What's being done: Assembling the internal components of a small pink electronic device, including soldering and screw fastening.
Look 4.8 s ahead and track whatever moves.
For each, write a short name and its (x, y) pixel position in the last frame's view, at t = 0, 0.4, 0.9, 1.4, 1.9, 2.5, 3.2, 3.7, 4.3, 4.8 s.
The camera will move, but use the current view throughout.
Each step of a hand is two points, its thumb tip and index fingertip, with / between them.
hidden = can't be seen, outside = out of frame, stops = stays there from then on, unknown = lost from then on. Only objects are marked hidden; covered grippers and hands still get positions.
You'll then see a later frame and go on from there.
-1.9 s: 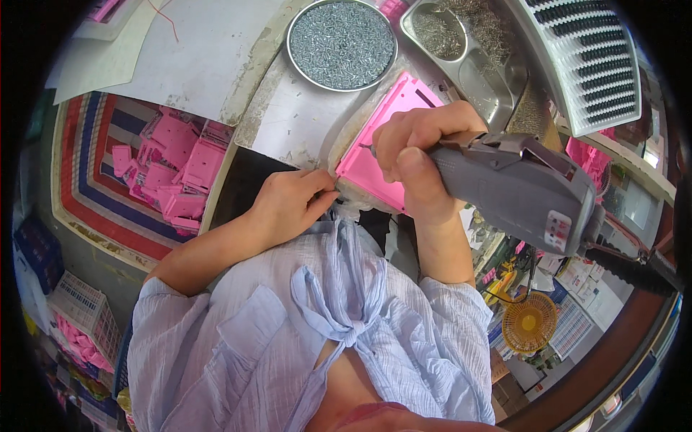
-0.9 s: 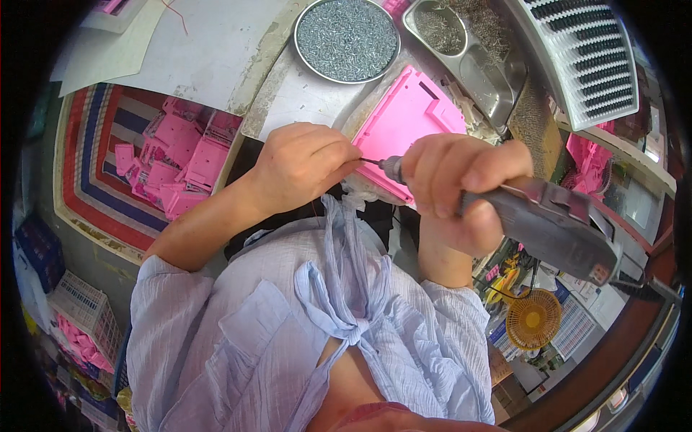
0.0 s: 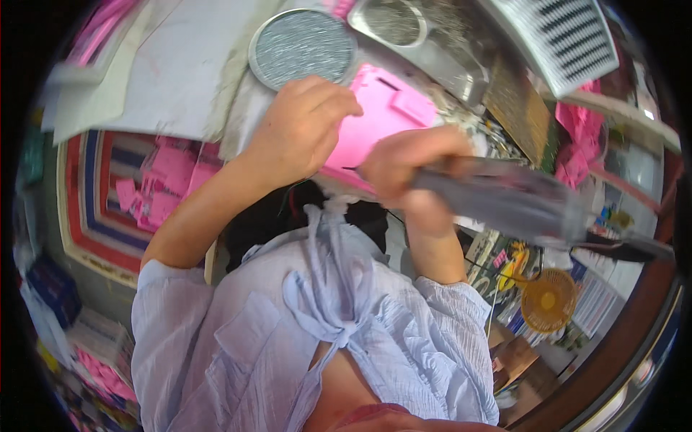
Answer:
grey electric screwdriver: (492, 198) (546, 201) (548, 214) (565, 245) (576, 187) (586, 161) (579, 124) (569, 91) stops
closed pink device with back cover: (376, 127) (401, 137) (399, 139) (390, 143) (161, 215) hidden hidden hidden hidden hidden
open pink casing with circuit board: hidden outside outside outside outside outside (398, 131) (379, 137) (373, 132) (374, 130)
left hand: (331, 125)/(356, 110) (368, 157)/(388, 145) (368, 155)/(383, 147) (395, 112)/(408, 90) (158, 227)/(164, 231) outside (348, 256)/(379, 233) (328, 196)/(362, 169) (310, 181)/(349, 151) (348, 206)/(363, 197)
right hand: (413, 191)/(418, 167) (496, 169)/(500, 152) (489, 176)/(493, 165) (531, 220)/(529, 191) (545, 163)/(547, 149) (556, 165)/(587, 150) (443, 149)/(418, 120) (414, 117)/(415, 140) (398, 177)/(408, 177) (375, 193)/(382, 172)

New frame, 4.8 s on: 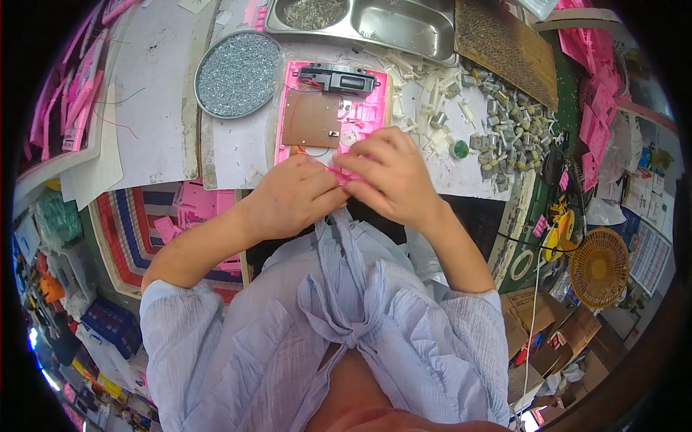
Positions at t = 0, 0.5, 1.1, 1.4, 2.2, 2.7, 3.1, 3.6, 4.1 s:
left hand: (330, 205)/(343, 193) (293, 220)/(287, 216) (286, 193)/(286, 182) (285, 195)/(284, 182) (286, 189)/(288, 176) (287, 188)/(286, 176) (283, 191)/(285, 178) (352, 37)/(348, 29) (387, 25)/(381, 15)
right hand: (348, 187)/(348, 163) (291, 194)/(292, 171) (496, 30)/(497, 26) outside (355, 163)/(358, 152) (353, 169)/(355, 159) (417, 109)/(415, 95) (419, 109)/(429, 103) (446, 107)/(448, 104)

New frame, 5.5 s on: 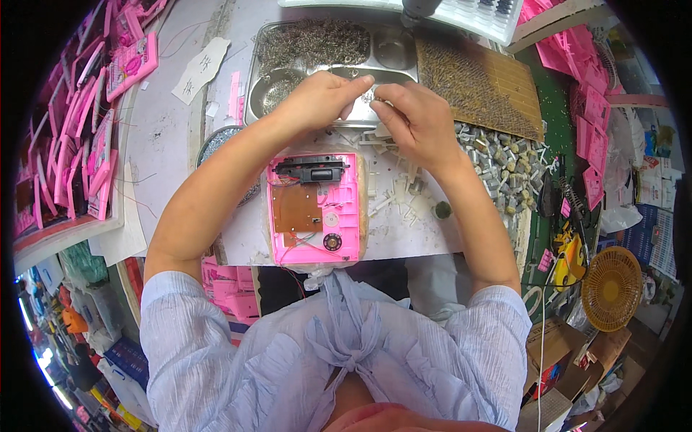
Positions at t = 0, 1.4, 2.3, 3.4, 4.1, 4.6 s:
white plastic button with stem: (383, 130) (380, 162) (383, 150) (369, 123) (362, 155) (344, 180)
left hand: (371, 82)/(343, 114) (357, 133)/(346, 149) (348, 127)/(345, 117) (342, 105)/(329, 117) (325, 159)/(335, 172) (324, 189)/(328, 198)
right hand: (374, 107)/(376, 95) (369, 124)/(370, 132) (359, 113)/(355, 136) (348, 101)/(345, 110) (363, 119)/(368, 101) (346, 137)/(349, 131)

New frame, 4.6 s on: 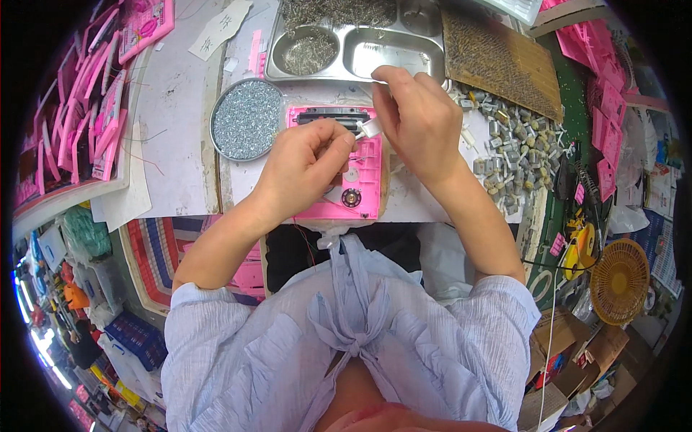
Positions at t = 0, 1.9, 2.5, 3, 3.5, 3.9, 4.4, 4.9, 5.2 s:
white plastic button with stem: (371, 127) (360, 174) stops
silver button with stem: hidden hidden hidden hidden (482, 163) (490, 173) (475, 181) (464, 174) (468, 174)
left hand: (348, 139)/(350, 150) (336, 166)/(335, 161) (323, 166)/(323, 159) (414, 151)/(403, 147) (456, 89)/(438, 84) (448, 65)/(439, 56) (441, 60)/(432, 52) (458, 71)/(453, 68) (420, 176)/(426, 169)
right hand: (375, 86)/(378, 80) (377, 182)/(373, 168) (443, 161)/(439, 141) (432, 167)/(430, 143) (475, 175)/(482, 151) (483, 186)/(491, 166) (475, 192)/(473, 172) (468, 182)/(464, 165) (465, 189)/(467, 161)

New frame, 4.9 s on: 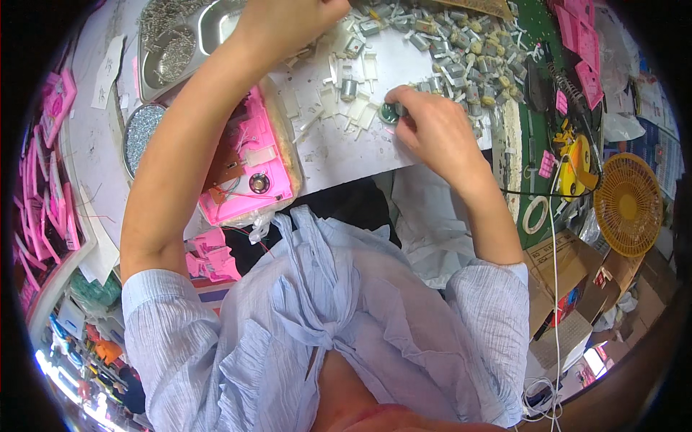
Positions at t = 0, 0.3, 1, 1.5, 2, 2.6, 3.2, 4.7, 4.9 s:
silver button with stem: (397, 109) (386, 110) (279, 162) (272, 189) (263, 182) (302, 140) (261, 128) (232, 131) (247, 127)
left hand: outside (309, 138)/(314, 126) (267, 184)/(253, 159) (258, 192)/(247, 186) (254, 184)/(242, 176) (251, 145)/(241, 131) (250, 190)/(253, 174) (222, 146)/(220, 125) (242, 132)/(248, 118)
right hand: (404, 116)/(393, 99) (387, 130)/(380, 95) (287, 178)/(268, 143) (289, 193)/(258, 181) (276, 196)/(252, 180) (315, 151)/(298, 125) (274, 134)/(266, 115) (255, 128)/(241, 123) (258, 129)/(249, 119)

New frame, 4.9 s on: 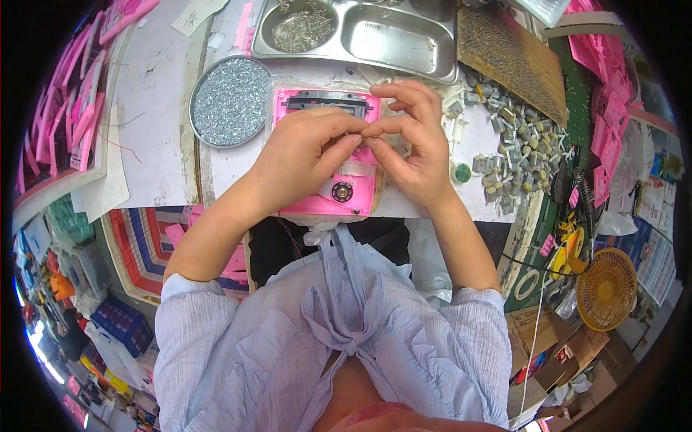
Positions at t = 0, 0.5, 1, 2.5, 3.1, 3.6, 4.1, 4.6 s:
black-handled soldering iron: (584, 192) (584, 192) (590, 218) (454, 162) (430, 191) (419, 199) (417, 197) (435, 193)
left hand: (353, 140)/(362, 130) (351, 135)/(353, 126) (350, 136)/(348, 131) (352, 151)/(353, 142) stops
right hand: (367, 144)/(368, 133) (555, 229)/(559, 222) (597, 251)/(592, 238) (456, 216)/(468, 182) (421, 220)/(432, 207) (413, 229)/(415, 221) (412, 223)/(416, 217) (423, 220)/(435, 212)

